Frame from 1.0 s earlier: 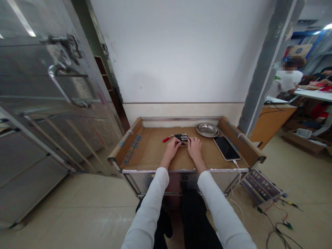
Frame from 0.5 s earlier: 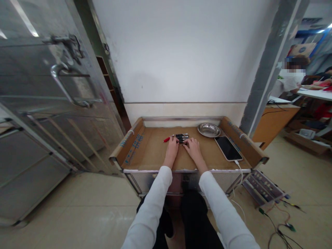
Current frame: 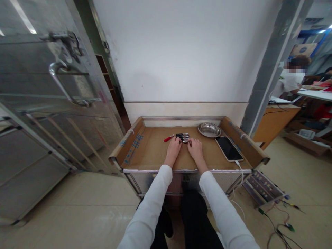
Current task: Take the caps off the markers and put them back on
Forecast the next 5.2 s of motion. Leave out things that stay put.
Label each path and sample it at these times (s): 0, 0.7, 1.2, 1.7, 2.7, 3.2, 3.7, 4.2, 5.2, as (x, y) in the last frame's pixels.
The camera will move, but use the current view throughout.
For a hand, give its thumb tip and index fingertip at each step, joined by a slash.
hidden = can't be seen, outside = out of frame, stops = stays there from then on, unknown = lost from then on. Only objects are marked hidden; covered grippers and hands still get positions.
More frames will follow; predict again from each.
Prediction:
red marker: (169, 138) (169, 138) (179, 138) (177, 139) (183, 144) stops
left hand: (181, 143)/(181, 143) (167, 142)/(167, 141) (176, 138)/(178, 137) (176, 137)/(174, 132) (179, 145)/(181, 145) (177, 144)/(179, 143) (180, 146)/(182, 146) (179, 145)/(179, 144) (172, 141)/(173, 141)
right hand: (189, 143)/(188, 143) (186, 146)/(182, 145) (187, 142)/(188, 134) (186, 144)/(183, 142) (191, 139)/(188, 137) (184, 146)/(182, 140) (186, 149)/(183, 147) (189, 145)/(187, 144) (192, 144)/(191, 142)

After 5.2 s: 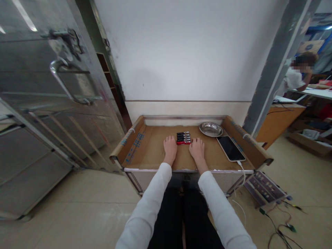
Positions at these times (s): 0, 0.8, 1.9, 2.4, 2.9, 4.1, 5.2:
left hand: (172, 141)/(174, 140) (173, 140)/(175, 139) (183, 145)/(182, 145) (180, 137)/(179, 137) (180, 136)/(182, 133) (181, 139)/(183, 137) (184, 143)/(184, 141)
right hand: (193, 144)/(192, 141) (192, 144)/(191, 142) (189, 145)/(188, 143) (191, 141)/(190, 141) (187, 136)/(184, 135) (186, 138)/(183, 137) (189, 137)/(188, 137)

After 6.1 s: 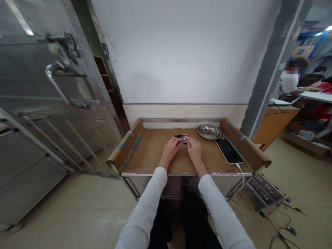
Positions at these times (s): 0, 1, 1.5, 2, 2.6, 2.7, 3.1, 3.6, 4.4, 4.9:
red marker: (181, 142) (168, 141) stops
black marker: (182, 143) (182, 143) (183, 144) (182, 143) (182, 143) (182, 143) (182, 143) (181, 147) (176, 141) (170, 141)
left hand: (181, 143)/(182, 140) (170, 142)/(172, 140) (179, 146)/(181, 146) (180, 146)/(180, 146) (180, 146)/(180, 146) (180, 146)/(181, 146) (177, 144)/(181, 142) (183, 148)/(182, 147) (178, 141)/(176, 141) (171, 142)/(170, 142)
right hand: (187, 141)/(184, 137) (189, 146)/(187, 144) (188, 146)/(187, 144) (186, 146)/(185, 145) (185, 145)/(184, 145) (185, 146)/(183, 144) (186, 145)/(183, 144) (191, 143)/(187, 141) (183, 148)/(183, 133) (182, 148)/(180, 141)

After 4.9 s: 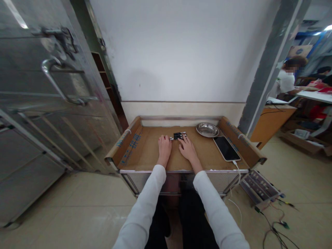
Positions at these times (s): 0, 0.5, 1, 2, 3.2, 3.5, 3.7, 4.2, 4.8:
left hand: (169, 140)/(168, 140) (168, 140)/(168, 140) (177, 143)/(179, 141) (181, 143)/(181, 143) (182, 141)/(184, 140) (181, 140)/(183, 139) (180, 140)/(183, 139) (181, 141)/(183, 140) (179, 140)/(181, 135)
right hand: (181, 145)/(178, 139) (181, 145)/(179, 139) (185, 144)/(183, 140) (186, 143)/(185, 142) (188, 138)/(186, 137) (187, 139)/(187, 138) (188, 139)/(187, 138) (187, 139)/(186, 138) (184, 140)/(180, 139)

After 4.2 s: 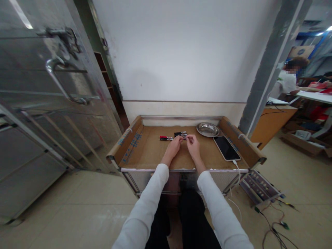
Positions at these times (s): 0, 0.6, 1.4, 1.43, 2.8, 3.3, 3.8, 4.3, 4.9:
black marker: (184, 138) (183, 138) (182, 139) (181, 139) (165, 141) stops
left hand: (181, 141)/(184, 139) (180, 140)/(181, 135) (182, 142)/(182, 140) (182, 142)/(182, 140) (175, 146)/(179, 146) (179, 141)/(183, 142) (179, 144)/(183, 141) (180, 142)/(184, 140) (181, 142)/(183, 138)

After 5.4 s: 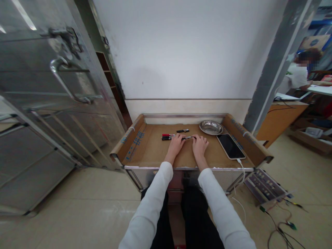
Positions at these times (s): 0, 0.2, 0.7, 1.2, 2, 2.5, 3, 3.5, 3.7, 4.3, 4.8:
black marker: (187, 137) (187, 137) (176, 134) (170, 139) (167, 141) stops
black marker: (183, 131) (183, 131) (183, 131) (183, 131) (183, 131) (183, 131) (183, 131) (183, 131) (183, 131) (187, 134) (187, 137)
left hand: (184, 140)/(185, 137) (184, 139)/(185, 137) (177, 137)/(176, 135) (170, 141)/(170, 138) (182, 137)/(184, 136) (183, 137)/(185, 137) (184, 137)/(185, 137) (185, 137)/(186, 136) (185, 136)/(186, 134) (185, 136)/(184, 134) (185, 140)/(186, 138)
right hand: (195, 138)/(193, 137) (194, 137)/(193, 137) (187, 141)/(184, 131) (187, 142)/(184, 140) (190, 137)/(188, 131) (189, 137)/(189, 137) (189, 137)/(189, 137) (189, 137)/(188, 136) (188, 138)/(187, 137) (192, 137)/(190, 136) (193, 137)/(192, 135)

